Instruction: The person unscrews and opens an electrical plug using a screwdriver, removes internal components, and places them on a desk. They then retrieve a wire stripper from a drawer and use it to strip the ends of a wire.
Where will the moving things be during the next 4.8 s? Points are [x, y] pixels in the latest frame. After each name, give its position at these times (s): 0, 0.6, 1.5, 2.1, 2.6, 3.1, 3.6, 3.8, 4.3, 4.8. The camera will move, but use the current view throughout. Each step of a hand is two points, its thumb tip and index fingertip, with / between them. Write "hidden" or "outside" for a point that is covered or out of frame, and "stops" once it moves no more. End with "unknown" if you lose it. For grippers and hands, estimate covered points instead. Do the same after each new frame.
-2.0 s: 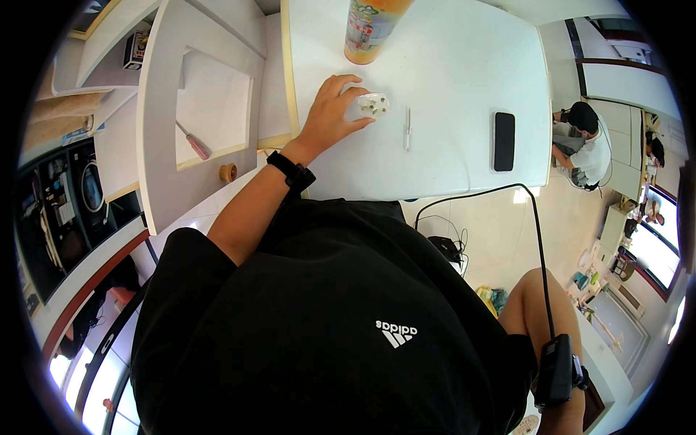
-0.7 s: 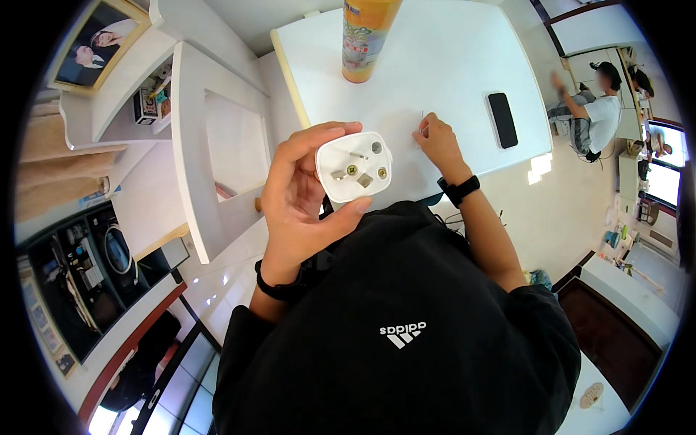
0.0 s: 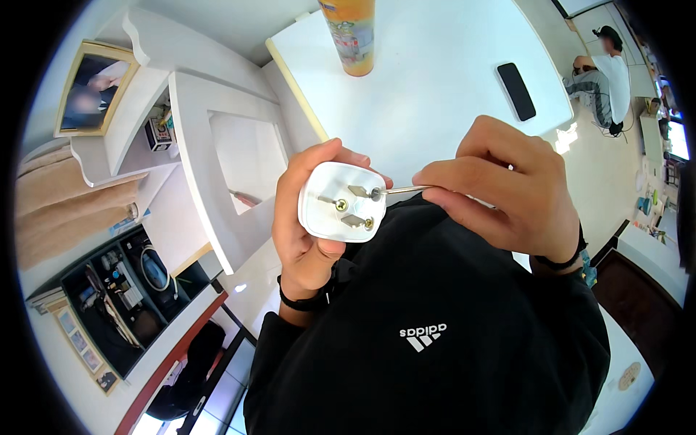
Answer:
white three-pin plug: [343, 202] [342, 183] [342, 179] [345, 179] [343, 179] [341, 177] [342, 176] [344, 177] [371, 149] [370, 141]
small clear-handled screwdriver: [422, 188] [420, 207] [382, 201] [385, 194] [362, 217] [405, 213] [370, 208] [372, 206] [381, 168] [387, 199]
left hand: [339, 270]/[321, 133] [268, 171]/[344, 140] [268, 147]/[350, 147] [266, 159]/[348, 141] [261, 153]/[347, 142] [261, 156]/[342, 139] [277, 158]/[342, 141] [292, 161]/[347, 141] [334, 126]/[368, 126] [356, 119]/[366, 122]
right hand: [441, 195]/[433, 180] [412, 218]/[401, 196] [403, 208]/[402, 195] [416, 216]/[415, 193] [394, 228]/[391, 207] [394, 226]/[391, 202] [389, 222]/[407, 209] [389, 220]/[403, 209] [399, 180]/[408, 178] [402, 216]/[415, 218]

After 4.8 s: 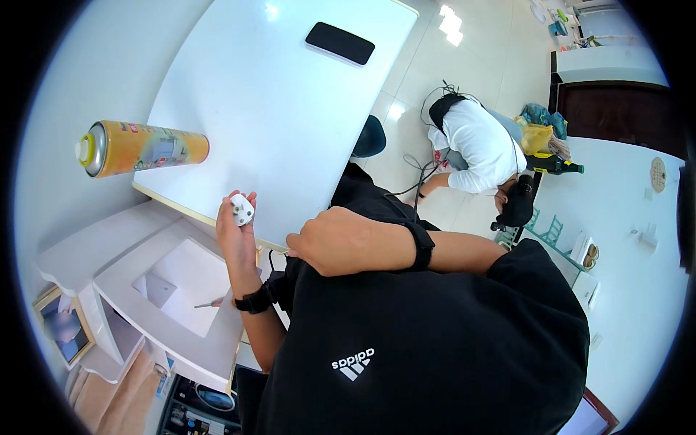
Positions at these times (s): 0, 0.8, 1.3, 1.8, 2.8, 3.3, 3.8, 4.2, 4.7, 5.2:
white three-pin plug: [241, 210] [243, 184] stops
small clear-handled screwdriver: [281, 249] [301, 152] [286, 156] [292, 164] [299, 163] [302, 159] [310, 156] [306, 160] [299, 164] [299, 164]
red-handled screwdriver: [213, 303] [213, 303] [213, 303] [213, 303] [213, 303] [222, 315] [229, 315] [231, 325] [243, 347] [261, 309]
white cabinet door with window and wooden knob: [179, 291] [179, 291] [179, 291] [177, 295] [162, 300] [162, 293] stops
left hand: [223, 199]/[235, 191] [227, 188]/[229, 181] [215, 313]/[192, 328] [209, 370]/[196, 379] [178, 381]/[166, 390] [238, 313]/[236, 323] [249, 310]/[245, 313] [242, 317]/[252, 320] [250, 336]/[251, 337] [265, 298]/[268, 305]
right hand: [298, 255]/[313, 245] [304, 154]/[305, 152] [291, 157]/[290, 156] [300, 166]/[296, 162] [307, 168]/[304, 159] [311, 164]/[308, 156] [313, 166]/[310, 155] [311, 168]/[308, 153] [533, 118]/[532, 114] [446, 160]/[436, 147]

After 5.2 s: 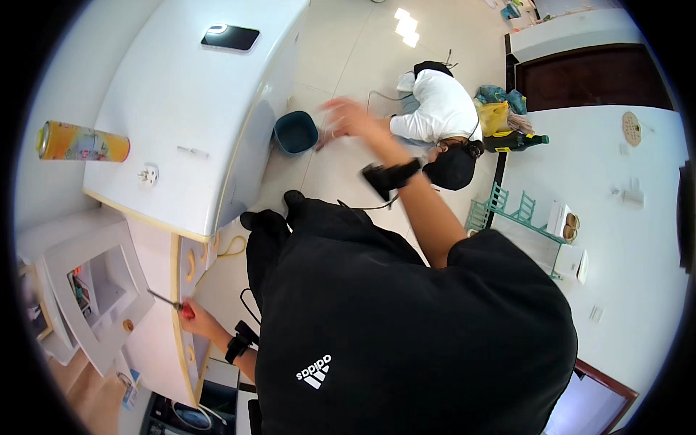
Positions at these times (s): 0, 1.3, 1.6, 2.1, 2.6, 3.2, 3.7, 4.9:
small clear-handled screwdriver: [193, 151] [193, 151] [193, 151] [193, 151] [203, 140] [213, 129] [221, 131] [143, 195]
red-handled screwdriver: [176, 306] [133, 317] [123, 291] [129, 357] [96, 325] [84, 270] [76, 265] [61, 322]
white cabinet door with window and wooden knob: [101, 291] [104, 274] [113, 262] [100, 269] stops
left hand: [184, 297]/[190, 305] [128, 357]/[134, 337] [132, 324]/[129, 298] [144, 358]/[145, 326] [101, 302]/[104, 288] [88, 249]/[93, 243] [81, 240]/[85, 234] [78, 294]/[76, 283]
right hand: [341, 124]/[332, 115] [146, 329]/[146, 321] [133, 302]/[113, 282] [148, 356]/[133, 349] [135, 185]/[124, 176] [216, 140]/[209, 126] [220, 139]/[214, 128] [145, 196]/[136, 183]

